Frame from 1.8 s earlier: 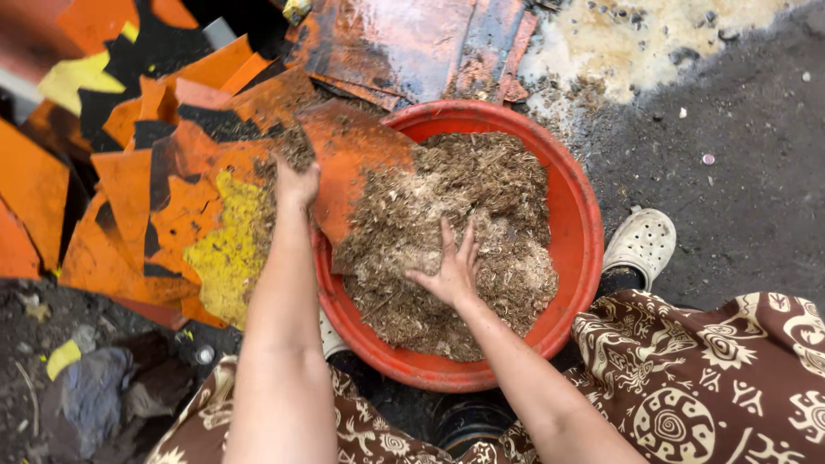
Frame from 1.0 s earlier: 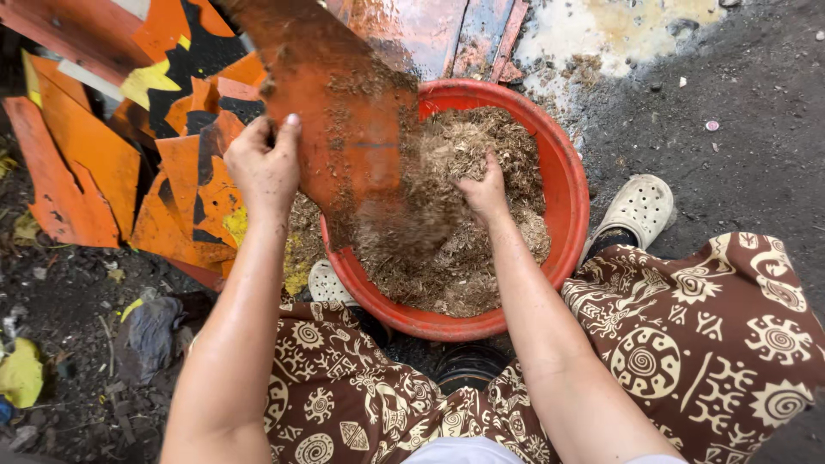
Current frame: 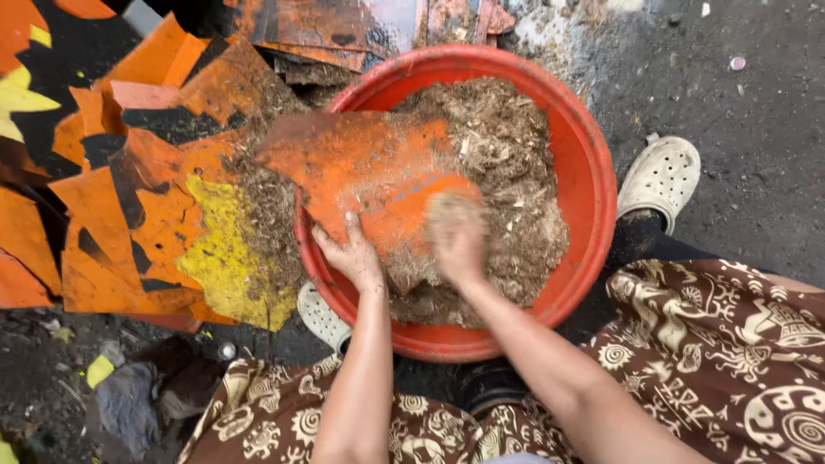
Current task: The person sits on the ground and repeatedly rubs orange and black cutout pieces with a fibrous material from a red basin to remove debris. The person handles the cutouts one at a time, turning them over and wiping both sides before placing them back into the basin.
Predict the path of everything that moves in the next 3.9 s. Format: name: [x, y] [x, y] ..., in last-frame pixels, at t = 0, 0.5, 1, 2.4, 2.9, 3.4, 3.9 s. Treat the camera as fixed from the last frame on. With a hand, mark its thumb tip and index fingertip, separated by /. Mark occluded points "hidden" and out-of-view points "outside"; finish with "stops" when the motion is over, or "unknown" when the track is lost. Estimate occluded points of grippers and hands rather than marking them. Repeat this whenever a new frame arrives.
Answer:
orange and black cutout sheet: [363, 174] [363, 173] [367, 164] [357, 161] [361, 158] [350, 162] [347, 155]
handful of brown fibrous sawdust: [451, 213] [468, 209] [482, 214] [412, 160] [456, 175] [375, 108] [426, 108]
left hand: [347, 203]/[311, 210] [344, 210]/[310, 214] [401, 210]/[351, 177] [426, 247]/[396, 180] stops
right hand: [435, 211]/[434, 202] [458, 215]/[456, 203] [467, 228]/[471, 205] [405, 178]/[398, 146] [438, 199]/[438, 171] [373, 122]/[367, 107] [406, 121]/[418, 85]

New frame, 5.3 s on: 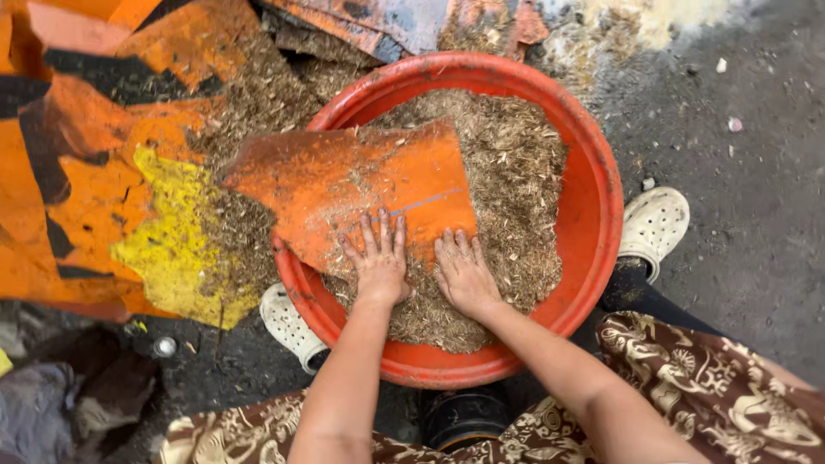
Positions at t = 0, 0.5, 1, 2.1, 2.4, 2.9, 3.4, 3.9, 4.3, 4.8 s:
orange and black cutout sheet: [355, 193] [352, 188] [374, 202] [349, 210] [341, 197] [342, 195] [339, 192] [354, 189] [357, 185] [342, 185]
handful of brown fibrous sawdust: [458, 255] [458, 125] [499, 278] [488, 243] [433, 235] [437, 163] [422, 163] [403, 271] [479, 264] [443, 149]
left hand: [413, 289]/[399, 213] [409, 282]/[389, 209] [425, 264]/[395, 197] [377, 150]/[357, 111] [383, 273]/[359, 189] [376, 281]/[343, 204] [369, 277]/[350, 203] [385, 237]/[357, 192] [381, 241]/[355, 189] [381, 270]/[351, 189]
right hand: [434, 257]/[439, 222] [431, 127]/[442, 85] [475, 277]/[488, 244] [488, 257]/[480, 219] [427, 259]/[428, 215] [429, 177]/[427, 143] [413, 183]/[407, 157] [399, 295]/[385, 276] [456, 276]/[455, 240] [419, 173]/[419, 134]

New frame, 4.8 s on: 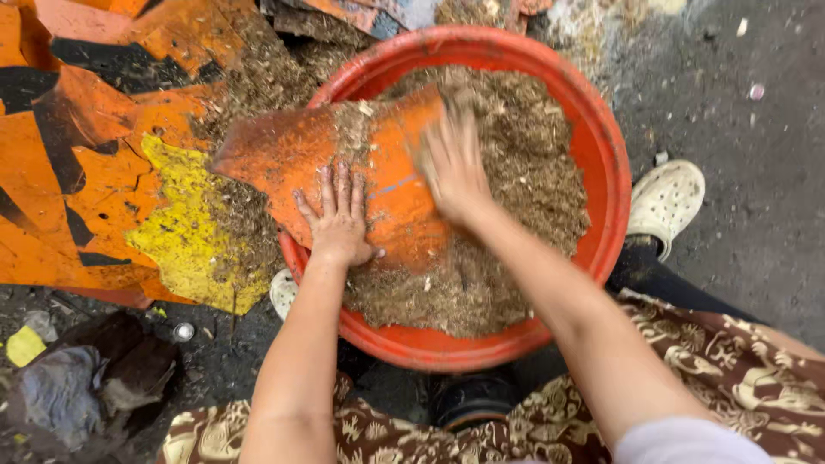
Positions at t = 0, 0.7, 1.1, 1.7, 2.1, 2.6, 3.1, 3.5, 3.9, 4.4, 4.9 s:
orange and black cutout sheet: [346, 174] [358, 203] [386, 233] [394, 265] [397, 434] [390, 310] [373, 278] [376, 224] [357, 193] [340, 192] [361, 182]
handful of brown fibrous sawdust: [445, 135] [496, 247] [498, 255] [516, 247] [530, 241] [546, 233] [491, 213] [432, 238] [418, 163] [392, 166] [387, 182]
left hand: [384, 259]/[354, 179] [388, 261]/[360, 180] [387, 260]/[348, 193] [359, 254]/[342, 226] [202, 268]/[273, 223] [345, 278]/[322, 260] [419, 281]/[365, 234] [418, 292]/[366, 224] [416, 281]/[373, 214] [413, 278]/[374, 211] [416, 275]/[377, 221]
right hand: [421, 160]/[420, 122] [465, 257]/[488, 219] [475, 282]/[480, 247] [481, 167]/[474, 155] [537, 217]/[526, 219] [515, 252]/[538, 198] [488, 235]/[503, 187] [425, 261]/[414, 224] [424, 192]/[404, 160] [397, 199]/[387, 158] [379, 215]/[372, 174]

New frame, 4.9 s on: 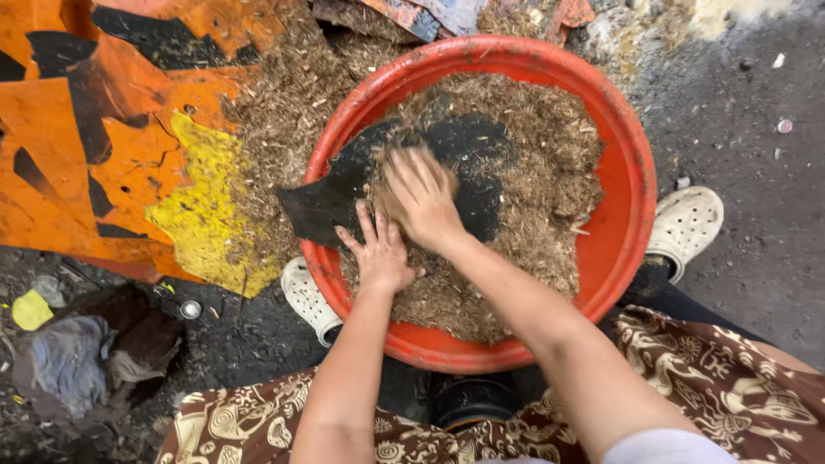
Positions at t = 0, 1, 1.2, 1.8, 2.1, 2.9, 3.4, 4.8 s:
orange and black cutout sheet: [393, 180] [422, 199] [416, 191] [439, 228] [415, 383] [415, 383] [415, 383] [298, 218]
handful of brown fibrous sawdust: [406, 183] [439, 243] [493, 168] [537, 205] [507, 229] [432, 291] [399, 270] [363, 212]
left hand: [426, 278]/[391, 221] [425, 284]/[401, 226] [429, 282]/[402, 232] [433, 285]/[403, 235] [444, 324]/[386, 302] [442, 296]/[423, 291] [357, 279]/[332, 261] [336, 220]/[305, 202]
right hand: [396, 215]/[392, 174] [424, 254]/[409, 221] [470, 188]/[472, 146] [536, 220]/[541, 173] [565, 299]/[588, 288] [436, 327]/[451, 291] [455, 261]/[463, 222] [367, 189]/[347, 171]

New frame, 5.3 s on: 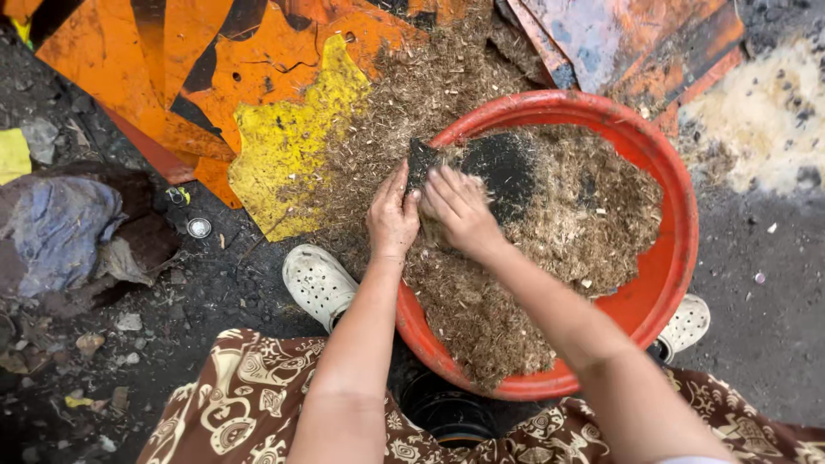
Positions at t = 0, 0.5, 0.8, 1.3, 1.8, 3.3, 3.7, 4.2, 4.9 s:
orange and black cutout sheet: [474, 174] [478, 176] [485, 179] [477, 172] [475, 187] [544, 199] [558, 196] [559, 207] [588, 208]
handful of brown fibrous sawdust: [449, 204] [465, 215] [430, 161] [425, 154] [420, 190] [486, 170] [455, 179] [439, 195] [542, 171]
left hand: [414, 189]/[406, 157] [411, 192]/[402, 160] [407, 195]/[400, 163] [398, 189]/[395, 173] [389, 184]/[394, 173] [412, 189]/[408, 171] [406, 190]/[406, 175] [403, 189]/[405, 172] [409, 185]/[407, 170]
right hand: [438, 201]/[424, 180] [452, 227]/[436, 209] [419, 182]/[408, 156] [411, 169]/[403, 146] [414, 209]/[399, 185] [480, 184]/[498, 147] [437, 183]/[453, 156] [420, 205]/[432, 174] [535, 174]/[556, 138]

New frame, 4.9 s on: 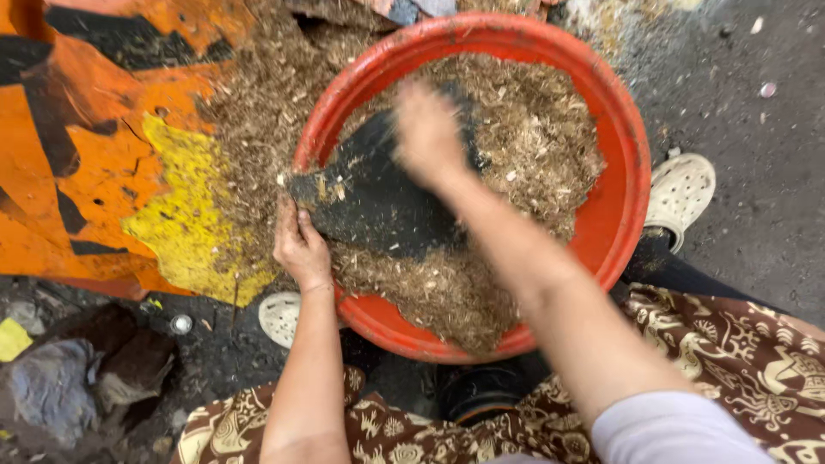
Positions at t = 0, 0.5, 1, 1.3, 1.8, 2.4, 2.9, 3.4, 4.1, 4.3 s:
orange and black cutout sheet: [387, 178] [401, 173] [421, 208] [346, 239] [361, 218] [340, 267] [544, 360] [465, 244] [454, 140] [460, 86]
handful of brown fibrous sawdust: [419, 122] [433, 233] [481, 202] [510, 183] [443, 177] hidden hidden hidden hidden hidden
left hand: [302, 217]/[292, 205] [300, 213]/[277, 193] [323, 212]/[273, 182] [200, 300]/[130, 301] [284, 267]/[260, 265] [194, 336]/[190, 378] outside [328, 369]/[356, 316] [335, 369]/[322, 348] [324, 364]/[329, 329]
right hand: [413, 130]/[407, 86] [415, 252]/[418, 214] [489, 246]/[509, 196] [481, 213]/[514, 159] [436, 204]/[444, 156] [434, 262]/[430, 225] [691, 308]/[543, 239] [495, 238]/[502, 209] [492, 197]/[490, 179] [493, 184]/[492, 168]

